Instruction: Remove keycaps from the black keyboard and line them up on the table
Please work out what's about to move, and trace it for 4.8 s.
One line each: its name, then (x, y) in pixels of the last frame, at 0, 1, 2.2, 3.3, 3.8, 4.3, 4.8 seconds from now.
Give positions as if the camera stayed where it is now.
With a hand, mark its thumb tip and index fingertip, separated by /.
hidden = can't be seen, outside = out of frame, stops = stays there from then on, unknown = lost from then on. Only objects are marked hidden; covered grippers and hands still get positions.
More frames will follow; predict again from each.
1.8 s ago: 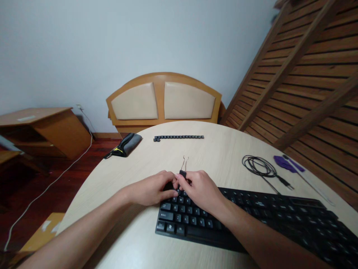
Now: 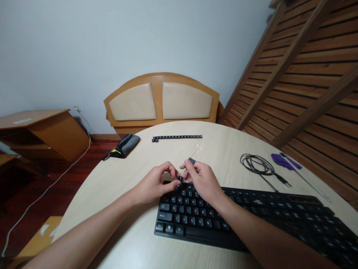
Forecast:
black keycap: (180, 179) (178, 173) (179, 175) (180, 178) (168, 155) (158, 140) (158, 140)
left hand: (179, 181)/(174, 178) (177, 174)/(177, 173) (176, 176)/(181, 172) (177, 179)/(182, 177) (167, 157)/(168, 154) (163, 138)/(164, 137) (161, 141)/(161, 139)
right hand: (185, 160)/(180, 168) (182, 163)/(181, 170) (181, 164)/(180, 170) (181, 166)/(178, 171) (180, 166)/(178, 173) stops

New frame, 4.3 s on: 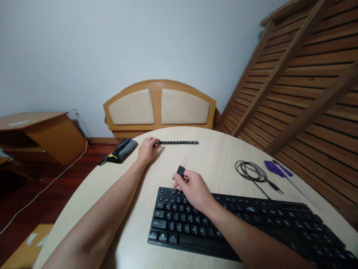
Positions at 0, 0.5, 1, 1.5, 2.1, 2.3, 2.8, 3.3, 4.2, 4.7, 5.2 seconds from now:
wire keycap puller with black handle: (181, 171) (181, 171) (181, 171) (181, 171) (181, 170) (181, 171) (180, 174) (184, 179) (186, 179) (184, 183) (182, 185)
left hand: (160, 144)/(161, 142) (158, 146)/(158, 144) (158, 146)/(159, 144) (157, 146)/(158, 143) (162, 149)/(161, 143) (168, 160)/(167, 156) (170, 198)/(175, 189) (168, 201)/(174, 192) (177, 205)/(179, 196) (177, 205)/(179, 196) (177, 205)/(182, 194)
right hand: (174, 174)/(172, 181) (175, 174)/(173, 181) (175, 175)/(173, 181) (175, 175)/(173, 182) (175, 173)/(173, 176) (175, 172)/(173, 178) (173, 176)/(174, 184) (178, 180)/(176, 182) (180, 181)/(177, 186) (178, 185)/(172, 185) (176, 189)/(173, 193)

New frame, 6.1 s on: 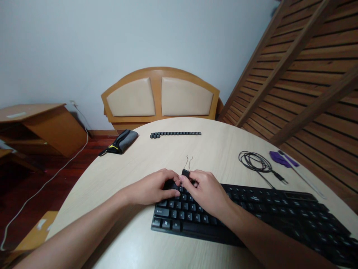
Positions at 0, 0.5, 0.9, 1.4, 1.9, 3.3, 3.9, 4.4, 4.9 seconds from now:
wire keycap puller with black handle: (186, 173) (187, 172) (191, 168) (195, 163) (196, 162) (195, 162) stops
black keycap: hidden hidden (184, 187) (185, 179) (185, 178) (186, 181) (184, 175) (169, 132) (161, 137)
left hand: (180, 194)/(183, 186) (180, 193)/(181, 187) (182, 191)/(184, 185) (184, 181)/(185, 179) (183, 180)/(183, 175) (183, 183)/(191, 178) (180, 177)/(185, 173) (169, 135)/(170, 131) (163, 137)/(165, 135)
right hand: (182, 177)/(181, 185) (182, 176)/(181, 185) (184, 170)/(182, 182) (188, 165)/(186, 176) (188, 163)/(185, 173) (187, 165)/(184, 170) stops

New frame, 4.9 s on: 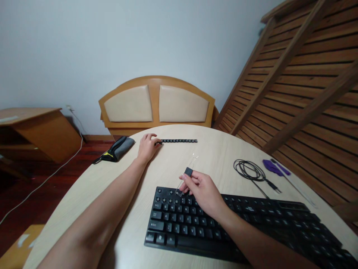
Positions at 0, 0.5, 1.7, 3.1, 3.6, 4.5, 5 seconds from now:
wire keycap puller with black handle: (189, 172) (188, 172) (188, 173) (191, 172) (190, 178) (187, 182) (184, 187)
left hand: (160, 144)/(161, 142) (158, 144)/(159, 141) (158, 145)/(159, 139) (177, 194)/(183, 193) (175, 192)/(181, 191) (178, 198)/(183, 193) (178, 198)/(180, 198)
right hand: (181, 175)/(179, 181) (181, 175)/(178, 181) (181, 175)/(178, 181) (183, 174)/(181, 179) (183, 178)/(178, 177) (180, 185)/(176, 187) (179, 189)/(175, 191)

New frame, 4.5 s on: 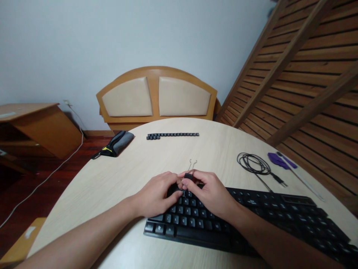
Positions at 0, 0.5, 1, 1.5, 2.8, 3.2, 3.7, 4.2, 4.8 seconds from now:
wire keycap puller with black handle: (189, 177) (187, 182) (186, 185) (189, 179) (191, 172) (193, 169) stops
left hand: (180, 193)/(185, 188) (180, 193)/(182, 193) (179, 194)/(183, 192) (178, 194)/(182, 191) (183, 195)/(184, 189) (183, 190)/(186, 186) (182, 188)/(184, 180) (183, 189)/(189, 186) (184, 191)/(189, 189)
right hand: (182, 180)/(177, 182) (181, 184)/(176, 186) (180, 188)/(177, 192) (182, 182)/(182, 190) (185, 175)/(183, 185) (187, 173)/(185, 182) (188, 170)/(185, 179) (187, 170)/(184, 176) (187, 170)/(186, 181)

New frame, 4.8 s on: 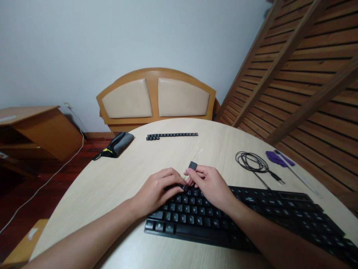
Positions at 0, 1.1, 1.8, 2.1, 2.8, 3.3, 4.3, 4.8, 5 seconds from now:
wire keycap puller with black handle: (192, 167) (191, 167) (191, 167) (192, 167) (191, 168) (191, 166) (177, 173) (173, 175) (173, 174)
black keycap: (185, 188) (161, 137) stops
left hand: (183, 189)/(187, 187) (164, 137)/(165, 135) (161, 139)/(162, 136) (161, 139)/(161, 136) (160, 139)/(161, 136) (177, 137)/(182, 140) (177, 169)/(178, 171) (171, 172)/(173, 174) (173, 174)/(174, 174)
right hand: (185, 169)/(185, 180) (185, 170)/(183, 178) (185, 170)/(183, 178) (185, 170)/(183, 179) (184, 170)/(183, 179) (184, 169)/(183, 180) (189, 210)/(185, 190) (181, 206)/(177, 188) (182, 196)/(180, 191)

